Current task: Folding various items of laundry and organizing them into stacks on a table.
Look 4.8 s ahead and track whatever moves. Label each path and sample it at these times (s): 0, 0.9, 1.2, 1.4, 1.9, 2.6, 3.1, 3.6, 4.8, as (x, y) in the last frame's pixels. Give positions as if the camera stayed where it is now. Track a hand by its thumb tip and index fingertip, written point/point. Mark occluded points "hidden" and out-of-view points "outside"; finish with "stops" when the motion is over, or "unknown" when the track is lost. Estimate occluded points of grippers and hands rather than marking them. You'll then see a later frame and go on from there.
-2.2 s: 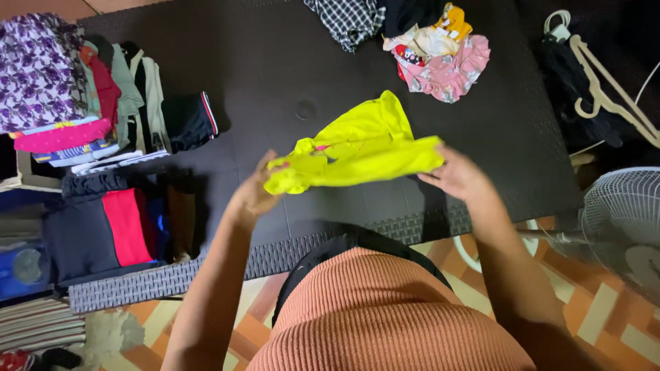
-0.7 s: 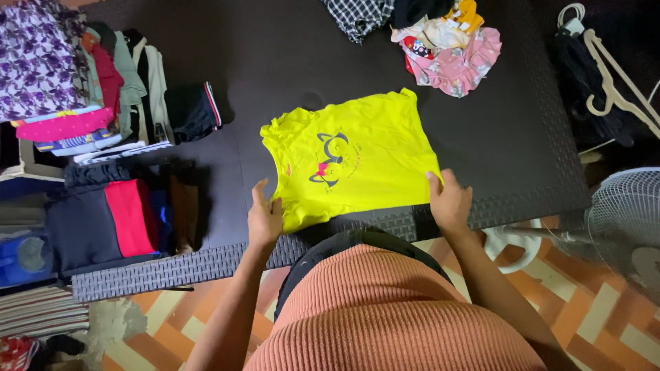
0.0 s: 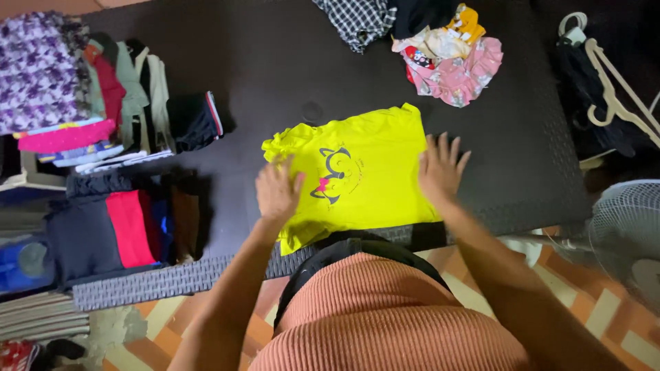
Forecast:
neon yellow cat-print shirt: (353, 175) (341, 99) (344, 129) (343, 158) (339, 162) (342, 167) (347, 176) (347, 178) (301, 184)
left hand: (304, 175)/(291, 153) (247, 109)/(234, 76) (267, 184)/(269, 163) (283, 206)/(281, 193) (284, 202)/(266, 170) (272, 145)/(253, 120) (263, 199)/(278, 185) (322, 180)/(314, 156) (265, 180)/(247, 163)
right hand: (419, 152)/(428, 133) (452, 34)/(453, 42) (438, 127)/(438, 121) (423, 160)/(424, 153) (412, 159)/(411, 134) (404, 134)/(398, 104) (427, 177)/(421, 169) (376, 162)/(381, 138) (317, 183)/(322, 155)

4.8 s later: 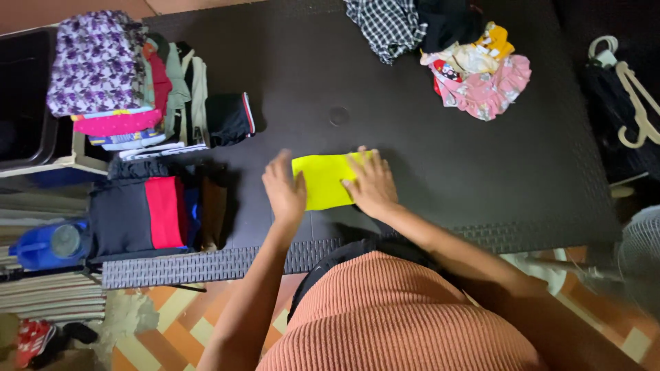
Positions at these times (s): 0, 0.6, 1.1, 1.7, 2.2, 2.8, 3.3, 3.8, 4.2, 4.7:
neon yellow cat-print shirt: (330, 180) (340, 162) (343, 177) (344, 190) (196, 140) (105, 69) (92, 69) (93, 69) (97, 70) (92, 65)
left hand: (297, 173)/(282, 155) (288, 163)/(324, 153) (325, 176)/(309, 154) (333, 179)/(328, 187) (182, 138)/(185, 128) (89, 67)/(82, 46) (83, 64)/(75, 43) (75, 52)/(35, 25) (132, 71)/(106, 39) (239, 90)/(216, 47)
right hand: (345, 180)/(352, 154) (335, 210)/(331, 197) (345, 181)/(339, 156) (349, 175)/(342, 174) (216, 130)/(214, 125) (148, 85)/(154, 62) (126, 77)/(120, 48) (131, 87)/(136, 59) (184, 111)/(188, 88) (370, 140)/(370, 131)

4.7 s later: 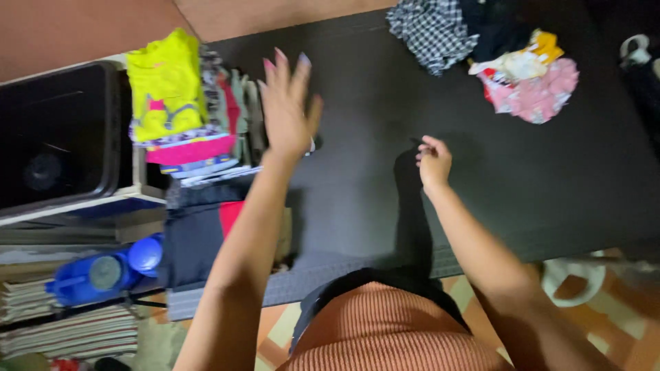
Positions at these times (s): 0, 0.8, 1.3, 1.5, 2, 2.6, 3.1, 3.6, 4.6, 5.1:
red cartoon-print top with pink inside: (532, 92) (469, 172) (424, 225) (411, 218) (396, 215) (427, 183) (401, 151) (424, 178) (445, 179) (466, 100)
cream and orange printed garment: (521, 62) (518, 126) (482, 192) (483, 190) outside stops
left hand: (314, 102)/(300, 61) (439, 198)/(424, 161) (402, 209)/(392, 189) (392, 206)/(390, 196) (388, 190)/(385, 195) (369, 145)/(391, 146) (342, 178)/(338, 176) (358, 146)/(367, 141) (364, 162)/(408, 150) (394, 109)/(410, 87)
right hand: (426, 146)/(425, 137) (444, 185)/(440, 184) (443, 209)/(443, 198) (474, 150)/(467, 158) (429, 203)/(422, 175) (456, 189)/(429, 182) (492, 173)/(494, 160) (493, 119)/(486, 117) (540, 166)/(477, 148) (539, 127)/(528, 102)

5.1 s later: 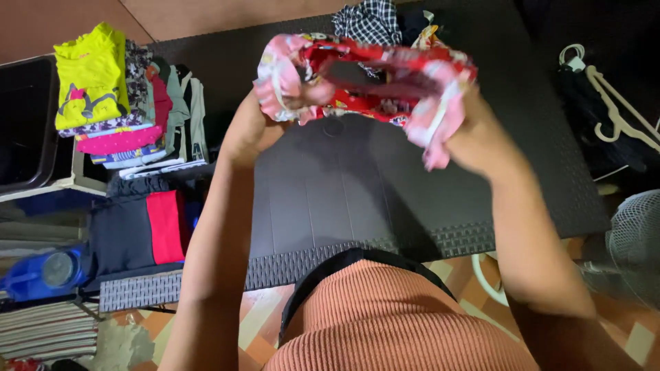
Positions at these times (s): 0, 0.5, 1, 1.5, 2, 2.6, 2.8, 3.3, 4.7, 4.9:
red cartoon-print top with pink inside: (366, 88) (359, 142) (363, 163) (353, 162) (349, 167) (355, 182) (350, 184) (354, 186) (340, 187) (337, 184)
left hand: (294, 94)/(311, 74) (291, 179)/(284, 163) (306, 211)/(315, 210) (288, 203)/(288, 195) (281, 199)/(274, 183) (285, 168)/(281, 155) (272, 176)/(273, 166) (348, 180)/(349, 158) (294, 188)/(296, 176) (315, 183)/(325, 182)
right hand: (420, 110)/(414, 87) (394, 198)/(379, 189) (417, 191)/(416, 186) (397, 168)/(402, 164) (408, 176)/(414, 167) (396, 148)/(396, 143) (410, 178)/(411, 173) (371, 177)/(371, 154) (357, 173)/(381, 171) (355, 177)/(365, 177)

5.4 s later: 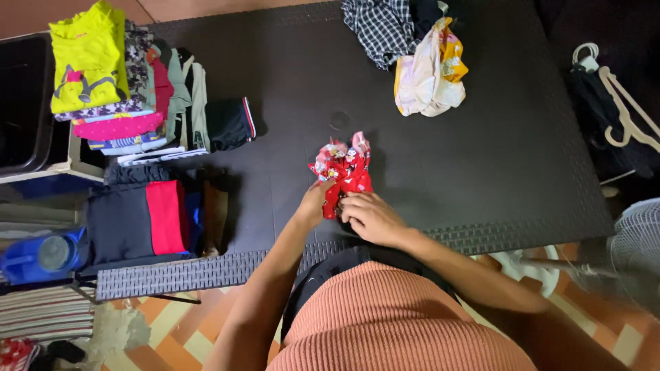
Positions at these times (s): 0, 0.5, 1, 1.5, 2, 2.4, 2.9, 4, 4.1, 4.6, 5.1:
neon yellow cat-print shirt: (90, 59) (90, 59) (90, 59) (90, 59) (92, 59) (173, 63) (272, 102) stops
red cartoon-print top with pink inside: (343, 177) (324, 177) (289, 100) (283, 108) (300, 85) stops
cream and orange printed garment: (430, 73) (430, 73) (430, 73) (430, 73) (430, 73) (430, 73) (430, 73) (422, 21) (443, 45) stops
black and white checkered shorts: (379, 29) (379, 29) (379, 29) (379, 29) (379, 29) (379, 29) (379, 29) (379, 29) (379, 29) (388, 30) (374, 195)
left hand: (333, 178)/(337, 175) (309, 173)/(318, 171) (272, 100)/(269, 93) (148, 104)/(113, 62) (132, 101)/(113, 79) (213, 120)/(209, 87) (263, 121)/(260, 108) (317, 147)/(312, 117) (327, 150)/(324, 120) (328, 129)/(322, 118) (330, 176)/(331, 176)
right hand: (351, 219)/(348, 217) (335, 170)/(331, 172) (302, 100)/(299, 100) (299, 106)/(302, 94) (212, 108)/(207, 102) (196, 53)/(183, 63) (289, 102)/(286, 99) (419, 81)/(436, 61) (395, 69)/(399, 38) (431, 10)/(420, 7) (431, 156)/(430, 147)

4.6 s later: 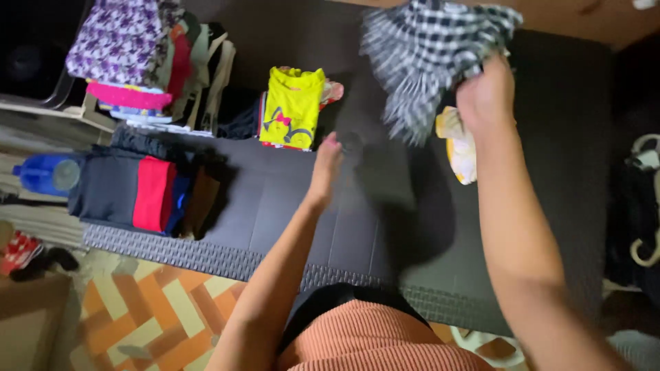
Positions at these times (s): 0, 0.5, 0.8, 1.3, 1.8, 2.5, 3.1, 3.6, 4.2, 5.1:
black and white checkered shorts: (433, 57) (370, 224) (374, 229) (381, 143) (382, 155) (368, 193) (369, 200) (371, 202) (376, 197) (370, 195)
left hand: (338, 148)/(337, 133) (330, 194)/(333, 190) (341, 200)/(348, 181) (329, 109)/(347, 113) (346, 79)/(363, 86) (333, 202)/(330, 199) (332, 178)/(324, 169) (367, 165)/(367, 146) (361, 156)/(366, 140) (319, 227)/(346, 219)
right hand: (486, 48)/(475, 41) (441, 201)/(443, 192) (353, 196)/(370, 177) (463, 134)/(460, 126) (474, 126)/(466, 107) (401, 223)/(403, 219) (417, 191)/(423, 188) (407, 169)/(412, 162) (417, 175)/(425, 168) (402, 243)/(387, 236)

